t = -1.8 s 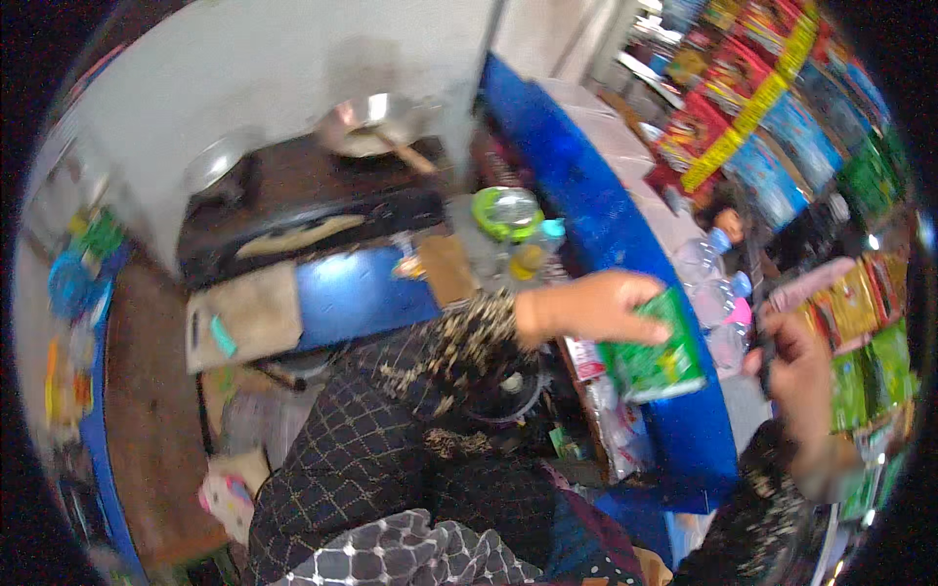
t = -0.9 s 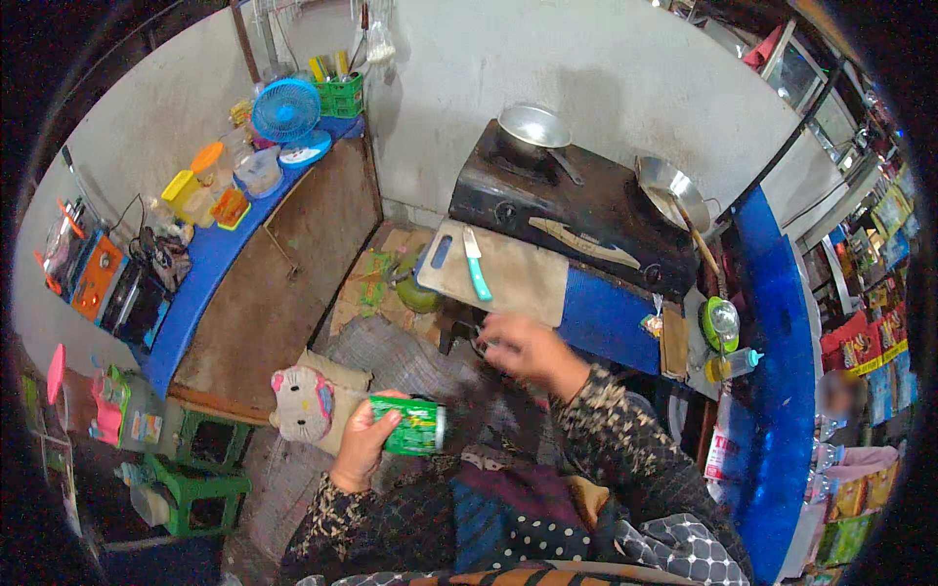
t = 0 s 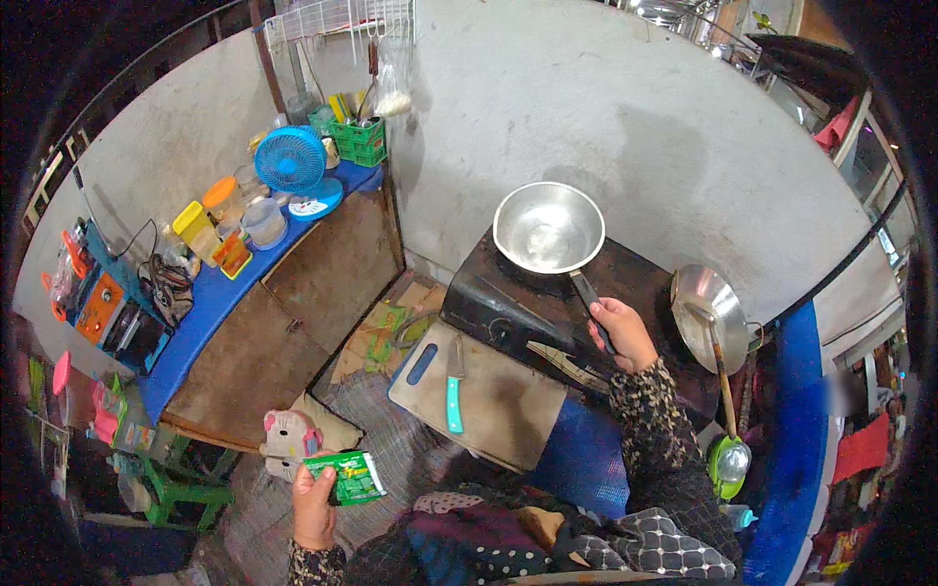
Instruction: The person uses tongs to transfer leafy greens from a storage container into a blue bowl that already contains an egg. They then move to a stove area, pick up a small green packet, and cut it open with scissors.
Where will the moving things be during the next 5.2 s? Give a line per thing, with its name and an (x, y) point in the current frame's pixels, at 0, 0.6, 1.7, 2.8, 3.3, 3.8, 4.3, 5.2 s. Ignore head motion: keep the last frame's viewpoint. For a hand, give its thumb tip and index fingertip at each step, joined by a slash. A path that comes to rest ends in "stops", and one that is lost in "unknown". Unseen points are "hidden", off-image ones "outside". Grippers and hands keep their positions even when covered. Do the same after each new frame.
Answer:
small green packet: (346, 478) (408, 448) hidden hidden hidden hidden hidden hidden
steel saucepan with black handle: (548, 230) (490, 263) (273, 374) (207, 470) (203, 461) (202, 462) (196, 459) (224, 457)
water dispenser tap: hidden hidden (166, 449) (166, 449) (179, 455) (189, 458) (189, 458) hidden
left hand: (330, 468)/(329, 454) (395, 438)/(399, 428) (259, 482)/(259, 477) (197, 478)/(193, 476) (193, 466)/(196, 466) (190, 477)/(195, 476) (191, 472)/(196, 473) (227, 526)/(230, 531)
right hand: (596, 304)/(591, 311) (568, 349)/(560, 344) (334, 420)/(335, 410) (231, 469)/(238, 468) (227, 462)/(232, 462) (224, 462)/(231, 461) (217, 466)/(226, 464) (259, 474)/(267, 465)

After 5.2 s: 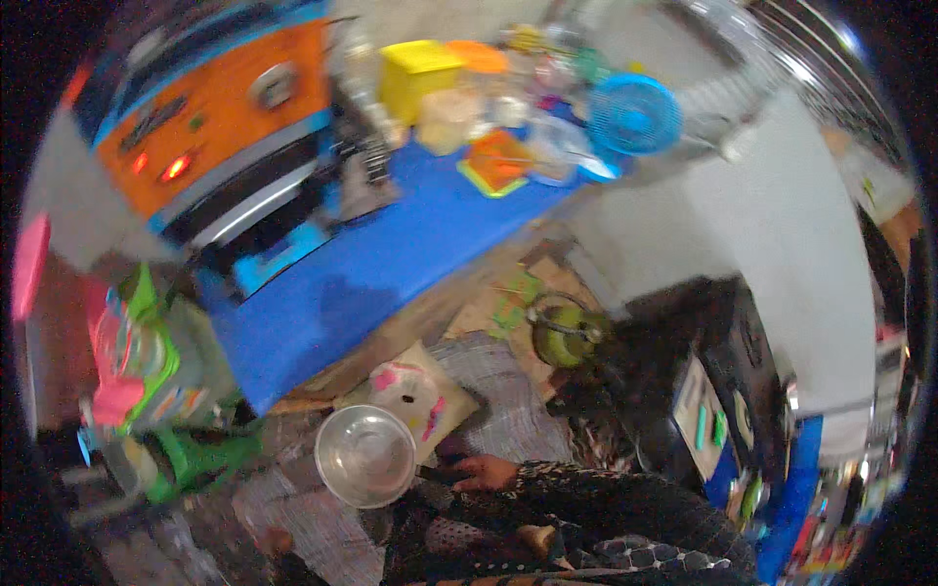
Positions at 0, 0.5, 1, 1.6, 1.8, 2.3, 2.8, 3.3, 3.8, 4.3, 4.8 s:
small green packet: hidden (722, 428) (722, 428) (722, 428) (722, 428) (722, 428) (722, 428) (722, 428) (721, 427) (753, 431) (785, 417)
steel saucepan with black handle: (366, 456) (693, 345) (780, 324) (762, 320) (765, 322) stops
knife with teal handle: hidden (704, 411) (704, 411) (707, 406) (717, 407) (772, 421) stops
left hand: (284, 514)/(283, 518) (431, 423)/(427, 411) (661, 438)/(670, 423) (667, 436)/(676, 435) (671, 439)/(679, 432) (714, 403)/(710, 398) (709, 405)/(703, 399) (705, 407)/(701, 400) (711, 418)/(707, 411) (718, 426)/(718, 412) (749, 383)/(744, 377)
right hand: (456, 488)/(448, 469) (705, 439)/(694, 431) (776, 374)/(772, 375) (768, 371)/(763, 368) (771, 369)/(770, 367) (713, 374)/(707, 385) (694, 378)/(693, 379) (701, 385)/(699, 384) (697, 427)/(707, 406) (728, 430)/(729, 421) (762, 401)/(761, 399)

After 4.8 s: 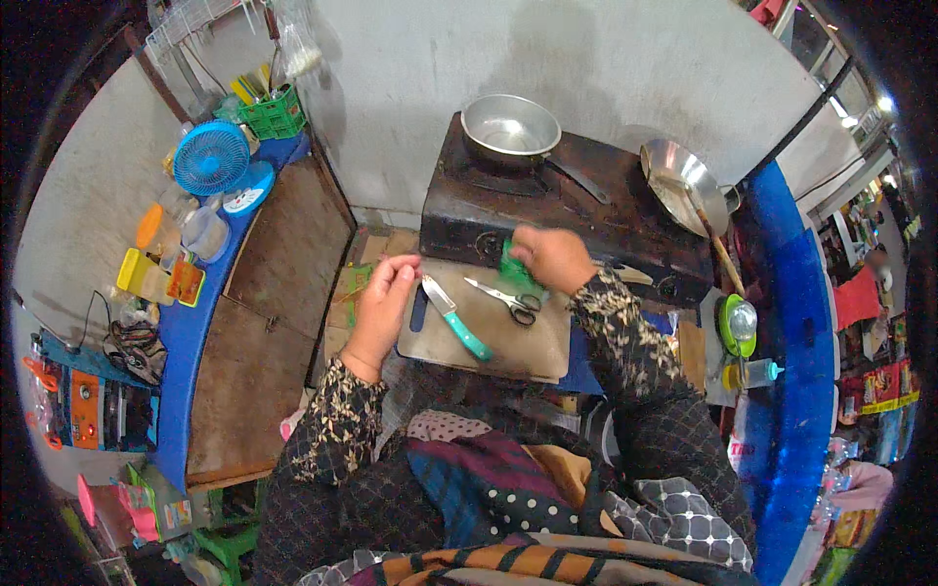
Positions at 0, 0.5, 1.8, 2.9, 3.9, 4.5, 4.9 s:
small green packet: (517, 268) (467, 340) (439, 309) (466, 324) (456, 318) (444, 337) (452, 346)
black-handled scissors: (507, 299) hidden (531, 330) (526, 355) (544, 333) (551, 321) (552, 308)
thin green packet strip: hidden hidden hidden hidden (512, 324) (512, 324) (537, 337)
left hand: (409, 273)/(416, 265) (467, 321)/(464, 298) (417, 280)/(425, 286) (451, 304)/(455, 307) (431, 309)/(434, 305) (414, 323)/(414, 322) (421, 332)/(422, 328)
right hand: (515, 253)/(522, 248) (460, 301)/(457, 296) (530, 345)/(535, 356) (520, 368)/(534, 376) (547, 358)/(567, 346) (537, 345)/(543, 337) (535, 327)/(543, 320)

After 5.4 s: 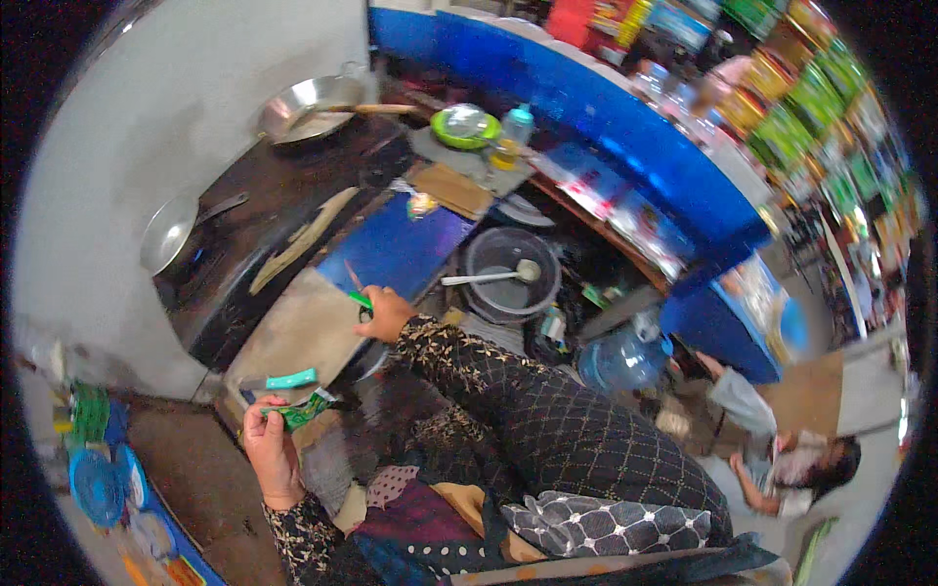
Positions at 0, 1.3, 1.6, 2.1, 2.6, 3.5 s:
small green packet: (300, 413) (616, 238) (616, 245) (566, 288) (370, 516) outside
black-handled scissors: (359, 290) (738, 318) (731, 316) hidden hidden hidden
thin green packet strip: (361, 299) hidden (654, 353) hidden hidden hidden
left hand: (276, 415)/(276, 410) (608, 219)/(598, 221) (605, 229)/(600, 229) (568, 282)/(560, 274) (400, 537)/(359, 524) outside
right hand: (360, 336)/(369, 294) (730, 316)/(745, 314) (654, 357)/(649, 356) (579, 303)/(564, 287) (393, 503)/(374, 501) (198, 552)/(199, 552)

